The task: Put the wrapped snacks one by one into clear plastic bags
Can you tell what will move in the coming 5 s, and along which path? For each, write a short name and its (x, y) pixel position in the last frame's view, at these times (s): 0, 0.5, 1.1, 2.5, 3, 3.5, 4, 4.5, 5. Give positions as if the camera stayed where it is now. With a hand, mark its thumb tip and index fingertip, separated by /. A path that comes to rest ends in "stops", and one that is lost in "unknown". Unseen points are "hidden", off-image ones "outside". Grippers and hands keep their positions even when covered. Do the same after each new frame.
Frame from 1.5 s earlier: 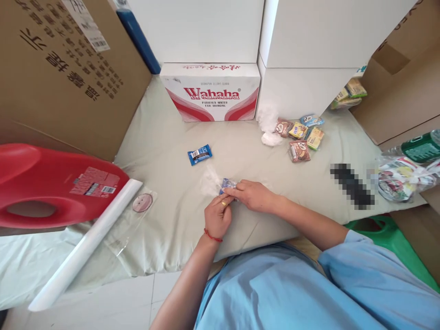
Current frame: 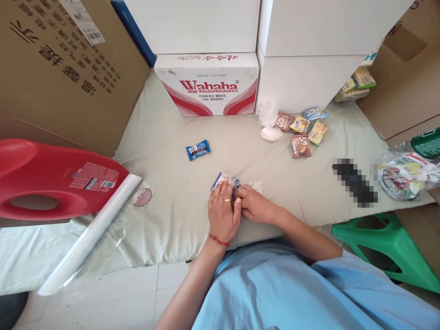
brown and blue snack packet: (225, 184) (228, 186) (220, 185) (321, 148) stops
clear plastic wrap sheet: (232, 185) (237, 190) (220, 185) (321, 148) stops
clear plastic wrap sheet: (271, 134) (271, 134) (271, 134) (271, 134) (271, 134) (278, 125) (253, 166) (276, 135) (240, 159)
left hand: (238, 198)/(235, 183) (239, 204)/(237, 185) (213, 205)/(212, 190) (240, 194)/(243, 194) (240, 193)/(243, 193) (240, 191)/(243, 192) (254, 182)/(250, 176) (233, 164)/(233, 168) (221, 162)/(230, 160)
right hand: (236, 205)/(232, 208) (251, 198)/(250, 196) (221, 181)/(219, 179) (330, 150)/(326, 148) (286, 136)/(280, 132) (280, 131)/(287, 136) (259, 165)/(262, 168) (300, 125)/(306, 134) (261, 155)/(268, 158)

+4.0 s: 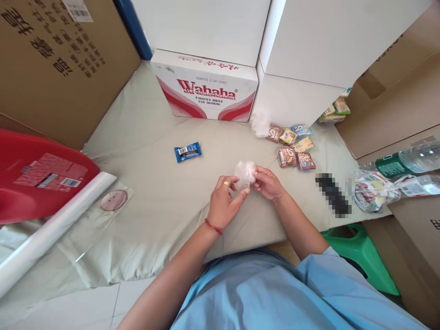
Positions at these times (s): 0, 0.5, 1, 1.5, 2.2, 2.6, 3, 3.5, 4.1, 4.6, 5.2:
clear plastic wrap sheet: (245, 174) (270, 146) (233, 166) (219, 161) (223, 165) (229, 178) (225, 171) (226, 167) (221, 172) (235, 178) (234, 176)
small crumpled plastic wrap: hidden hidden (260, 164) (287, 149) (285, 137) stops
left hand: (246, 190)/(241, 183) (226, 170)/(225, 174) (214, 167)/(222, 166) (209, 166)/(208, 167) (210, 170)/(200, 163) (221, 173)/(222, 166) (205, 166)/(204, 166) (191, 161)/(185, 166) (191, 157)/(189, 166) (216, 174)/(214, 168) (201, 167)/(199, 174)
right hand: (252, 173)/(254, 177) (291, 139)/(296, 147) (255, 164)/(261, 167) (288, 143)/(291, 149) (236, 167)/(239, 166) (235, 176)/(237, 177) (243, 163)/(243, 166) (260, 155)/(263, 155) (231, 179)/(230, 180) (255, 162)/(259, 168) (263, 140)/(261, 139)

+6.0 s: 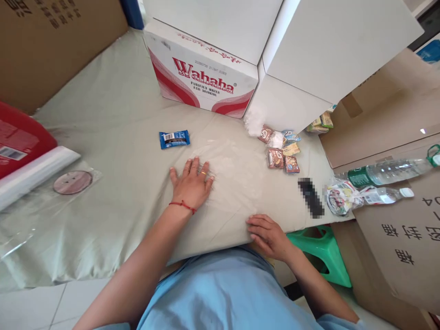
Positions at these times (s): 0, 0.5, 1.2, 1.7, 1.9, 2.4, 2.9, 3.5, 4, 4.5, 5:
blue cookie packet: (175, 138) (175, 138) (175, 138) (175, 138) (173, 141) (216, 136) (221, 168) (216, 172) (219, 174) (223, 174) (223, 174)
clear plastic wrap sheet: (228, 179) (230, 180) (226, 186) (215, 182) stops
small crumpled plastic wrap: (276, 139) (276, 139) (276, 139) (276, 139) (276, 139) (276, 139) (276, 139) (276, 139) (276, 139) (273, 133) (245, 122)
left hand: (211, 177)/(207, 164) (213, 172)/(214, 162) (204, 174)/(203, 160) (204, 175)/(202, 161) (202, 174)/(202, 161) (200, 172)/(199, 159) (200, 173)/(196, 159) (189, 181)/(188, 168) (171, 193)/(171, 178) (173, 197)/(176, 183) (173, 198)/(177, 183)
right hand: (252, 235)/(244, 227) (246, 210)/(245, 196) (255, 194)/(248, 192) (203, 138)/(203, 135) (179, 147)/(173, 131) (212, 143)/(214, 132) (219, 173)/(216, 161) (220, 176)/(211, 171) (230, 172)/(225, 163) (275, 134)/(272, 129) (250, 130)/(251, 119)

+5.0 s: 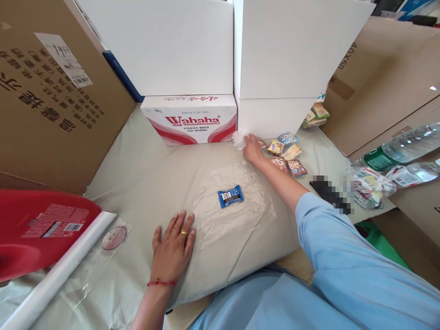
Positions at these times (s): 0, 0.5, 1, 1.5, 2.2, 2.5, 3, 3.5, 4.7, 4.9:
clear plastic wrap sheet: (230, 204) (230, 204) (222, 190) (223, 188) (222, 187) (214, 190) (226, 195) (238, 189) (223, 194) (225, 192)
small crumpled plastic wrap: (241, 140) (256, 150) stops
left hand: (191, 230)/(193, 215) (186, 253)/(194, 227) (191, 206)/(185, 200) (223, 205)/(230, 193) (225, 205)/(230, 193) (224, 205)/(230, 194) (194, 197)/(185, 194) (238, 202)/(238, 194) (208, 231)/(215, 227) (204, 230)/(212, 227)
right hand: (246, 146)/(245, 136) (266, 206)/(259, 191) (245, 200)/(237, 197) (236, 200)/(229, 193) (226, 169)/(225, 170) (235, 196)/(229, 197) (237, 204)/(223, 202) (245, 204)/(237, 205) (210, 213)/(212, 207) (222, 202)/(216, 204)

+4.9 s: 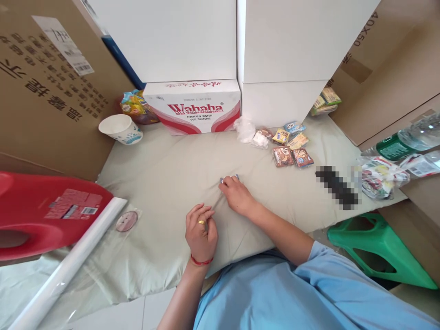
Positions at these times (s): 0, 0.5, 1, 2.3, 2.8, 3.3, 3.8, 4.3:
blue cookie packet: (229, 182) (230, 197) (261, 165) (263, 155) stops
clear plastic wrap sheet: (229, 182) (234, 197) (261, 165) (263, 155) stops
white paper bowl: (120, 129) (120, 129) (120, 129) (160, 143) (210, 189) (209, 192) (211, 188) (211, 188)
crumpled plastic wrap wad: hidden hidden hidden (159, 142) (206, 195) (206, 192) (230, 130) (232, 131)
left hand: (209, 216)/(216, 213) (223, 198)/(223, 194) (228, 204)/(229, 202) (161, 157)/(162, 160) (205, 212)/(213, 206) (202, 212)/(197, 195) (200, 214)/(196, 201) (188, 238)/(186, 228)
right hand: (226, 191)/(220, 193) (237, 188)/(237, 186) (264, 163)/(258, 158) (236, 183)/(228, 184) (211, 195)/(203, 187) (209, 193)/(206, 191) (234, 131)/(232, 126) (227, 179)/(219, 171)

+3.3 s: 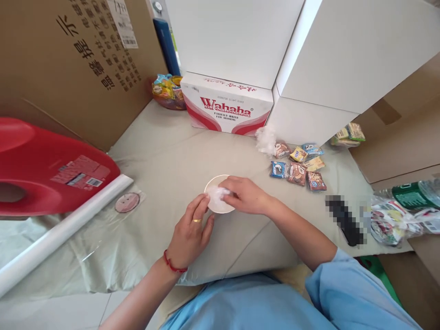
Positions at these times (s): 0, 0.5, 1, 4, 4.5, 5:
crumpled plastic wrap wad: (219, 194) (251, 137) stops
pink plastic bowl: (170, 96) (170, 96) (170, 96) (225, 180) (224, 148) (270, 190)
bunch of assorted snack packets: (168, 88) (168, 88) (168, 88) (227, 181) (211, 145) (216, 153)
left hand: (210, 214)/(212, 196) (207, 215)/(208, 201) (187, 238)/(187, 226) (222, 211)/(227, 211) (199, 148)/(201, 162) (233, 192)/(231, 202)
right hand: (222, 196)/(218, 192) (255, 138)/(253, 134) (243, 186)/(236, 176) unknown

